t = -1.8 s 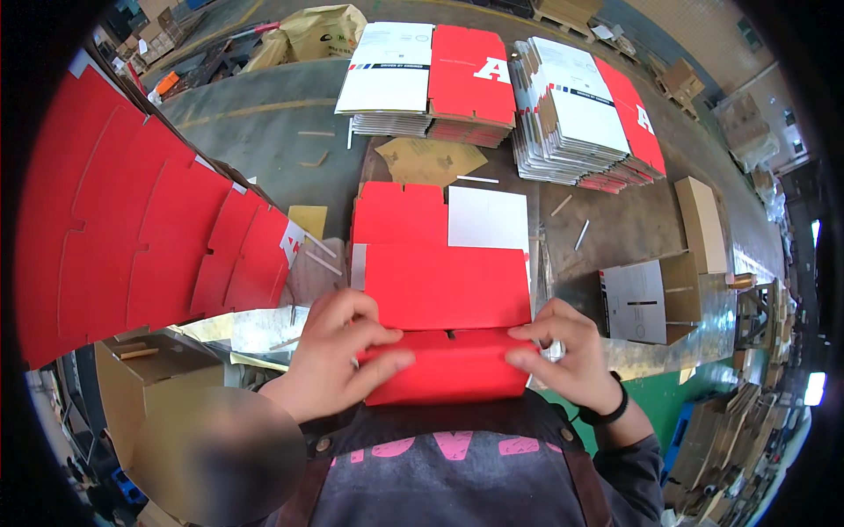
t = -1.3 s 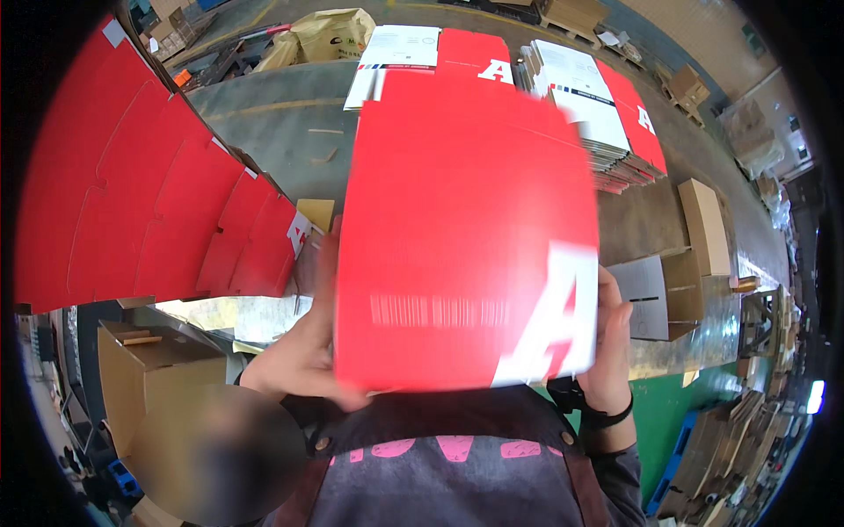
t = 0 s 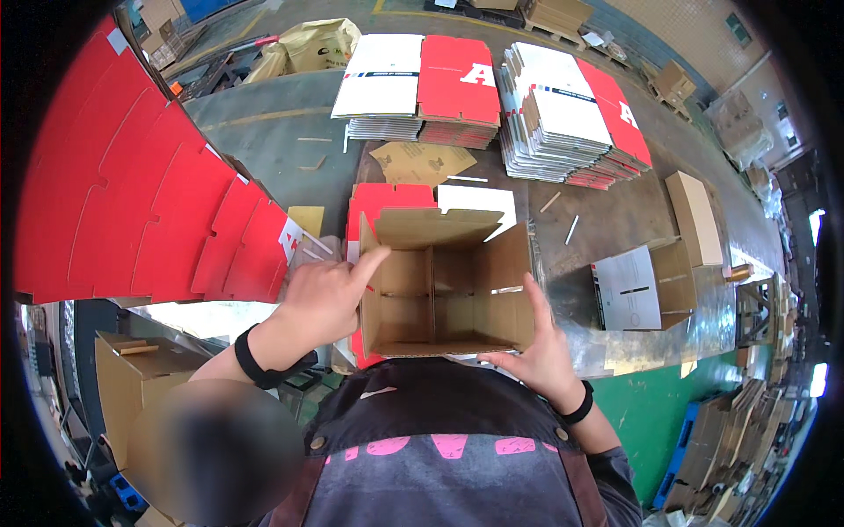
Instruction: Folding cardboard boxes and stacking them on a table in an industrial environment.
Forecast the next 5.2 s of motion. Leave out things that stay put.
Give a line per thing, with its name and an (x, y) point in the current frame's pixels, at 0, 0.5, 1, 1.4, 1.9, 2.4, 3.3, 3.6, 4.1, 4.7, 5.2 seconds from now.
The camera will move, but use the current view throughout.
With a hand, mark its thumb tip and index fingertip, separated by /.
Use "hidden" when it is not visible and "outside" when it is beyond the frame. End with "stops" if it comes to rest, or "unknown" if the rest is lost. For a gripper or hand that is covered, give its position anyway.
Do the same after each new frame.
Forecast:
red and white cardboard box: (446, 283) (420, 252) hidden hidden hidden hidden hidden hidden hidden hidden hidden
red and white cardboard box: (433, 199) (433, 199) (433, 199) (433, 199) (433, 199) (432, 265) (477, 270) (474, 252) (450, 274) (460, 274) (452, 301)
left hand: (355, 299)/(378, 261) (313, 325)/(315, 282) unknown
right hand: (483, 363)/(526, 276) (476, 326)/(462, 297) unknown

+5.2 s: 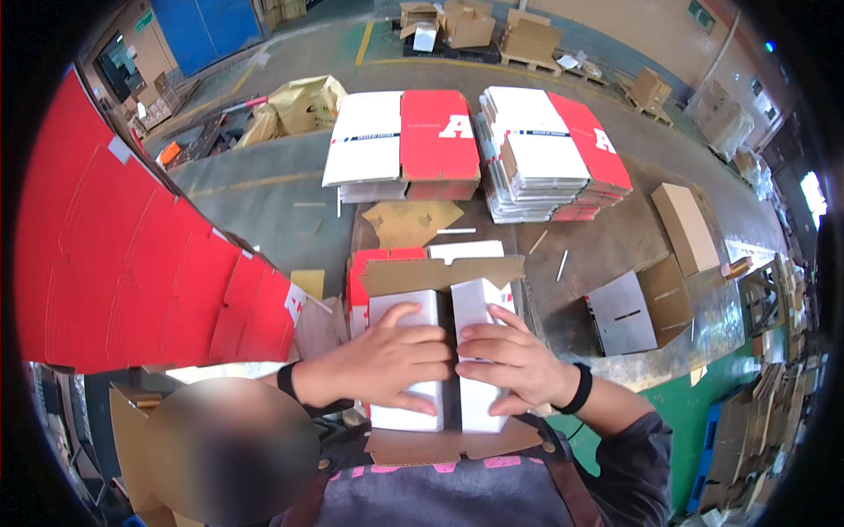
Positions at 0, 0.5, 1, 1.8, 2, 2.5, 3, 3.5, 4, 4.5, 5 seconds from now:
red and white cardboard box: (446, 358) (437, 351) (429, 368) (439, 356) (440, 357) (438, 349) (437, 352) (436, 346) (434, 331) (434, 318) (460, 405)
left hand: (435, 408)/(440, 373) (454, 402)/(470, 353) (456, 419)/(482, 407) (405, 433)/(409, 397) (406, 409)/(409, 379) (404, 347)/(384, 308) (383, 380)/(373, 344) (367, 337)/(374, 330) (369, 347)/(384, 328) (370, 363)/(360, 324) (217, 376)/(212, 351)
right hand: (481, 417)/(465, 370) (484, 293)/(483, 260) (445, 352)/(427, 298) (512, 409)/(500, 365) (496, 407)/(491, 365) (497, 338)/(503, 318) (515, 359)/(508, 330) (516, 324)/(498, 309) (494, 324)/(478, 307) (529, 335)/(532, 313) (567, 312)/(546, 273)

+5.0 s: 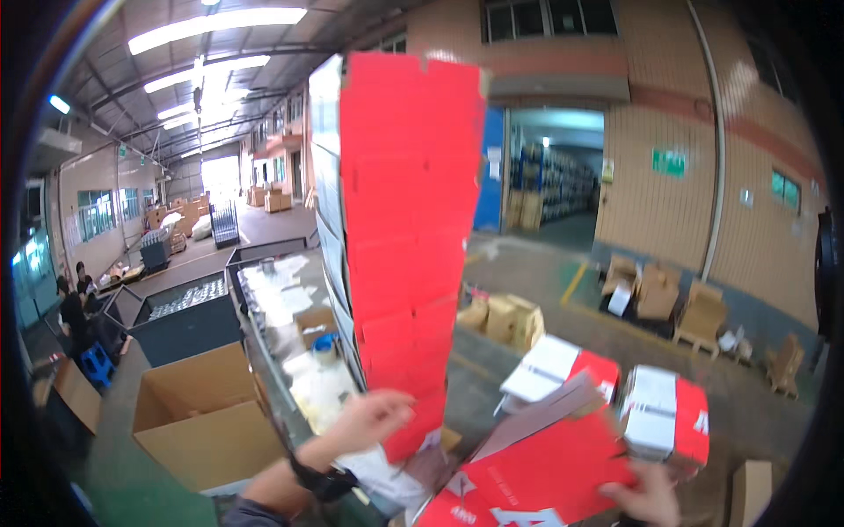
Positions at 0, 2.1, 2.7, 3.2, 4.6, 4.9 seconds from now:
red and white cardboard box: (400, 112) hidden hidden hidden (330, 388) (334, 395)
red and white cardboard box: (541, 468) hidden hidden hidden (296, 410) (305, 411)
stack of nested red and white boxes: (393, 263) (423, 271) (421, 313) (409, 294) (384, 364) (394, 363)
left hand: (404, 415)/(409, 404) (376, 143)/(395, 151) (348, 277)/(363, 279) (330, 357)/(344, 349) (316, 464)/(314, 458) (326, 462)/(331, 457)
right hand: (604, 489)/(604, 469) (483, 357)/(496, 357) (424, 423)/(418, 427) (429, 404)/(420, 401) (473, 386)/(475, 384) (551, 464)/(551, 458)

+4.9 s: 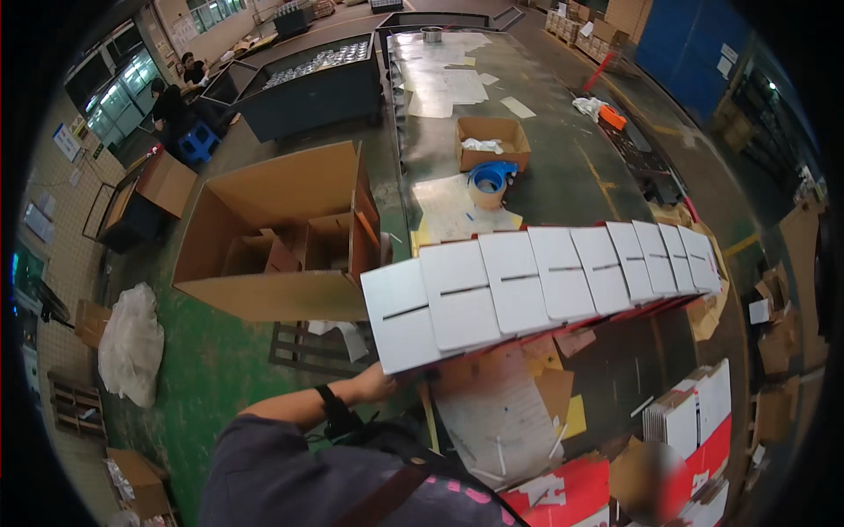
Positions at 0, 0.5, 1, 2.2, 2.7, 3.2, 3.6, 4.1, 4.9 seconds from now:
red and white cardboard box: (567, 501) (567, 501) (541, 490) outside outside outside (517, 517) outside outside
left hand: (405, 378)/(415, 370) (436, 459)/(436, 439) (515, 475)/(518, 454) outside outside outside (543, 522)/(562, 505) outside outside
right hand: outside/(610, 523) outside outside outside outside outside outside outside outside

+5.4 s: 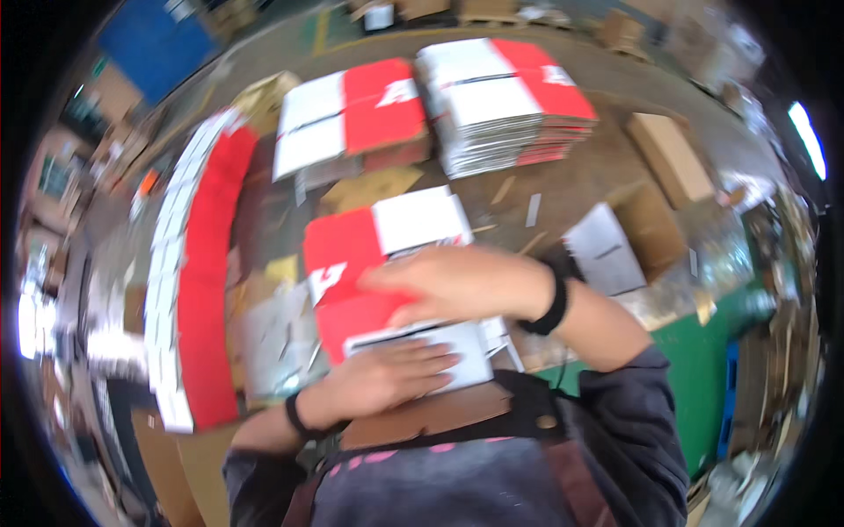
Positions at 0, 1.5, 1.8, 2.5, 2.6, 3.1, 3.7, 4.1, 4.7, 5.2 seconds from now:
red and white cardboard box: (411, 353) (417, 321) (416, 321) (414, 303) (408, 309) (412, 312) (373, 306) (242, 321) (244, 314) (244, 314)
red and white cardboard box: (385, 248) (385, 248) (385, 248) (385, 248) (385, 248) (385, 248) (385, 248) (385, 248) (400, 280) (396, 244)
left hand: (416, 394)/(442, 376) (371, 325)/(363, 299) (375, 324)/(364, 297) (349, 367)/(344, 331) (353, 370)/(322, 331) (340, 360)/(343, 353) (304, 364)/(308, 349) (231, 362)/(223, 360) (333, 321)/(322, 311) (290, 308)/(322, 292)
right hand: (397, 329)/(371, 285) (462, 308)/(467, 282) (451, 306)/(458, 284) (493, 307)/(473, 289) (480, 330)/(474, 283) (482, 308)/(470, 304) (507, 299)/(505, 280) (506, 307)/(505, 290) (473, 278)/(481, 267) (496, 235)/(503, 230)

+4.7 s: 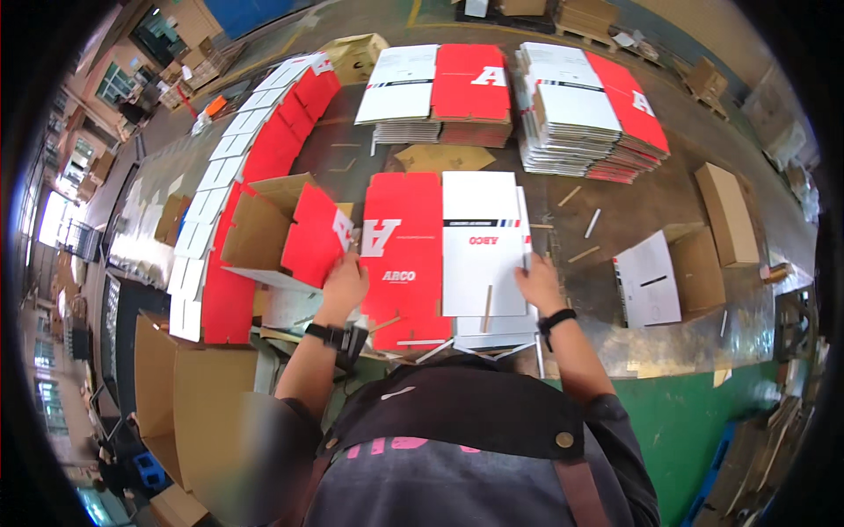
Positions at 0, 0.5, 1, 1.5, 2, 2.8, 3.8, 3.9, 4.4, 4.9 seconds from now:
red and white cardboard box: (442, 257) (453, 210) (446, 273) (462, 290) (495, 280) (443, 268) (470, 283) (469, 287) (457, 296) (451, 294)
left hand: (371, 273)/(362, 260) (336, 245)/(371, 239) (389, 271)/(426, 268) (476, 276)/(460, 266) (401, 267)/(399, 234) (456, 297)/(414, 293) (498, 325)/(504, 262) (496, 322)/(503, 263) (489, 354)/(516, 341) (470, 359)/(489, 351)
right hand: (517, 269)/(527, 262) (553, 232)/(560, 230) (569, 238)/(555, 211) (484, 290)/(490, 276) (577, 270)/(582, 253) (523, 266)/(528, 254) (535, 328)/(522, 287) (490, 213)/(481, 161) (479, 289)/(454, 243) (457, 299)/(431, 264)

